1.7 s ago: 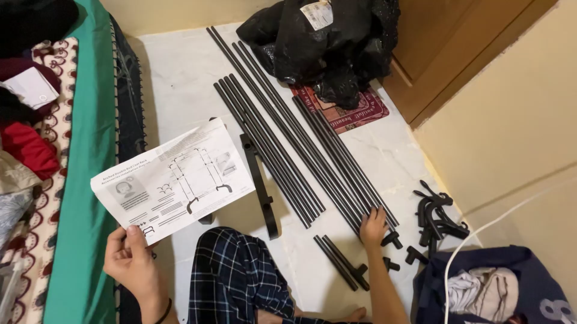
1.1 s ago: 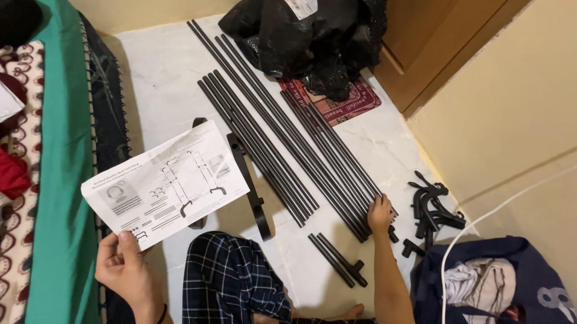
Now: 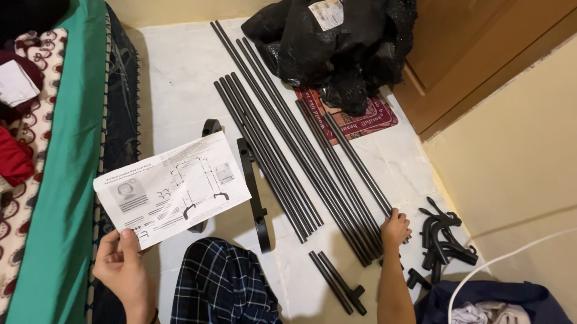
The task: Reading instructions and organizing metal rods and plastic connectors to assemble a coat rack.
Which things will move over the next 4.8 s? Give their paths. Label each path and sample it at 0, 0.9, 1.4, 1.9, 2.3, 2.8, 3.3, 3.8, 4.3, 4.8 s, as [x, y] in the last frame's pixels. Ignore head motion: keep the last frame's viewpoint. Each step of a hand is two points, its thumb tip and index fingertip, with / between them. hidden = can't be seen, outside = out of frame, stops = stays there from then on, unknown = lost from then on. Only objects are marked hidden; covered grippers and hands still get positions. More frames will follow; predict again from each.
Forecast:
white instruction sheet: [175, 190] [175, 192] [173, 195] [173, 196] [178, 193] [231, 191] [253, 194] [221, 187] [224, 186] [246, 187]
pair of black metal rods: [360, 167] [369, 178] stops
pair of black metal rods: [342, 171] [342, 171] [343, 176] [344, 177] [346, 181] [334, 187] [261, 178] stops
left hand: [127, 230]/[130, 227] [131, 237]/[131, 234] [129, 241]/[132, 238] [127, 239]/[130, 237] [131, 235]/[134, 232] [174, 224]/[177, 218] [187, 223]/[193, 216] [164, 227]/[168, 220] [166, 227]/[169, 219] [179, 219]/[186, 212]
right hand: [386, 217]/[394, 208] [373, 217]/[386, 208] [360, 222]/[368, 213] [364, 221]/[369, 212] [367, 220]/[372, 210] [365, 221]/[371, 210] [362, 235]/[372, 226] [327, 287]/[336, 276] [332, 287]/[339, 277] [327, 281]/[334, 271]

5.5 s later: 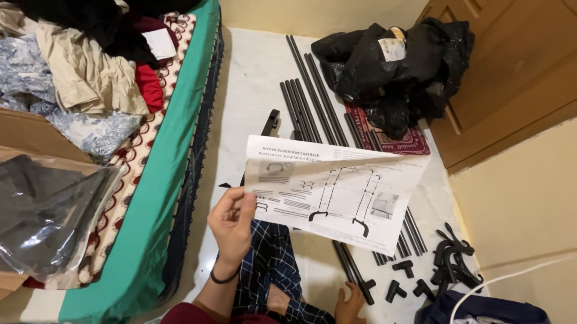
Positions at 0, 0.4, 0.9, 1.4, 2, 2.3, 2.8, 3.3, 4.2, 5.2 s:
white instruction sheet: [332, 191] [335, 192] [335, 194] [343, 193] [344, 195] [347, 196] [346, 197] [345, 197] [342, 197] [346, 194]
left hand: [252, 197]/[255, 191] [253, 198]/[257, 193] [253, 199]/[257, 194] [261, 198]/[267, 192] [267, 199]/[271, 193] [266, 200]/[269, 196] [264, 201]/[268, 197] [265, 202]/[269, 203] [265, 202]/[268, 203] [267, 202]/[273, 202]
right hand: [341, 286]/[349, 280] [341, 286]/[348, 280] [342, 286]/[348, 281] [343, 282]/[349, 278] [394, 244]/[428, 224] [377, 238]/[408, 210] [377, 237]/[414, 210] [378, 236]/[413, 209] [375, 236]/[413, 208] [375, 232]/[409, 204]

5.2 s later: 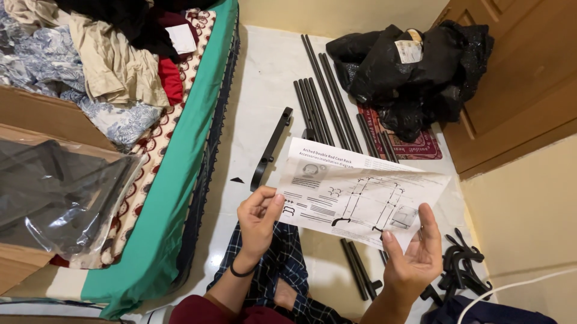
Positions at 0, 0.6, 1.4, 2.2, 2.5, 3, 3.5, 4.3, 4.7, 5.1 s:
left hand: [280, 197]/[285, 198] [281, 196]/[287, 197] [282, 195]/[287, 195] [282, 195]/[288, 196] [282, 195]/[288, 196] [282, 194]/[287, 195] [282, 194]/[287, 195] [284, 193]/[289, 194] [284, 193]/[289, 195] [295, 201]/[297, 198]

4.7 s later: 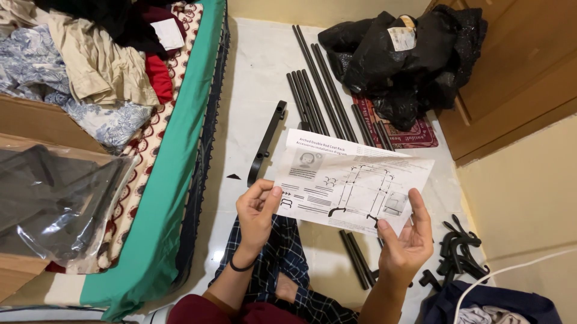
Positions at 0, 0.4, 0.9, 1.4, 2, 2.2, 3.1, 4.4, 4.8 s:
white instruction sheet: [352, 183] [355, 185] [357, 186] [357, 186] [356, 185] [355, 184] [357, 185] [260, 136] [269, 140]
left hand: [278, 189]/[283, 191] [289, 197]/[291, 194] [311, 212]/[303, 186] [311, 211]/[302, 186] [311, 211]/[301, 185] [311, 211]/[301, 184] [311, 211]/[303, 184] [246, 172]/[227, 155] [250, 177]/[232, 158]
right hand: [381, 221]/[413, 191] [382, 220]/[416, 192] [385, 220]/[419, 191] [385, 219]/[418, 191] [384, 218]/[416, 190] [384, 218]/[416, 191] [384, 219]/[416, 192] [398, 251]/[404, 242] [384, 249]/[386, 241]

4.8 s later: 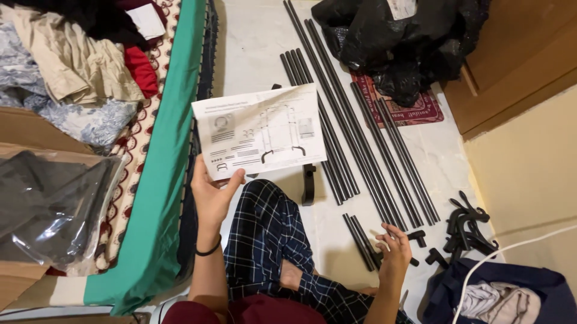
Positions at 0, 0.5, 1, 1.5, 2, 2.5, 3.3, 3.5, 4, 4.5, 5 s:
white instruction sheet: [260, 131] [277, 139] [294, 150] [303, 154] [307, 156] [312, 158] [305, 156] [297, 152] [298, 153] [299, 154] [295, 150]
left hand: [242, 171]/[222, 153] [252, 176]/[237, 156] [264, 184]/[249, 161] [271, 186]/[257, 163] [276, 187]/[262, 162] [277, 190]/[265, 164] [272, 189]/[259, 165] [265, 186]/[249, 162] stops
right hand: [388, 235]/[389, 226] [385, 236]/[386, 227] [384, 238]/[385, 230] [381, 239]/[382, 232] [381, 241]/[381, 233] [380, 241]/[381, 233] stops

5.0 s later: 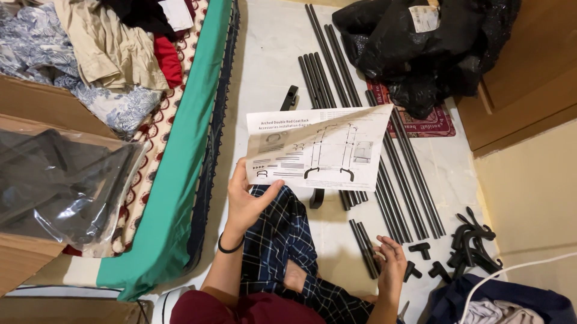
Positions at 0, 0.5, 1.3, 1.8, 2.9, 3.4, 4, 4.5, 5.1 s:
white instruction sheet: [316, 148] [319, 151] [305, 133] [312, 138] [322, 148] [325, 154] [330, 158] [353, 177] [366, 259]
left hand: [281, 182]/[266, 159] [283, 183]/[268, 158] [277, 171]/[259, 149] [282, 174]/[266, 153] [289, 181]/[275, 158] [290, 184]/[276, 159] [292, 186]/[281, 164] [308, 192]/[300, 169] [340, 251]/[338, 234]
right hand: [385, 244]/[384, 238] [384, 243]/[383, 236] [382, 241]/[381, 234] [381, 241]/[380, 235] [380, 241]/[379, 236] [378, 242]/[377, 237] [376, 241]/[375, 236] [394, 235]/[384, 229] [406, 260]/[396, 256]

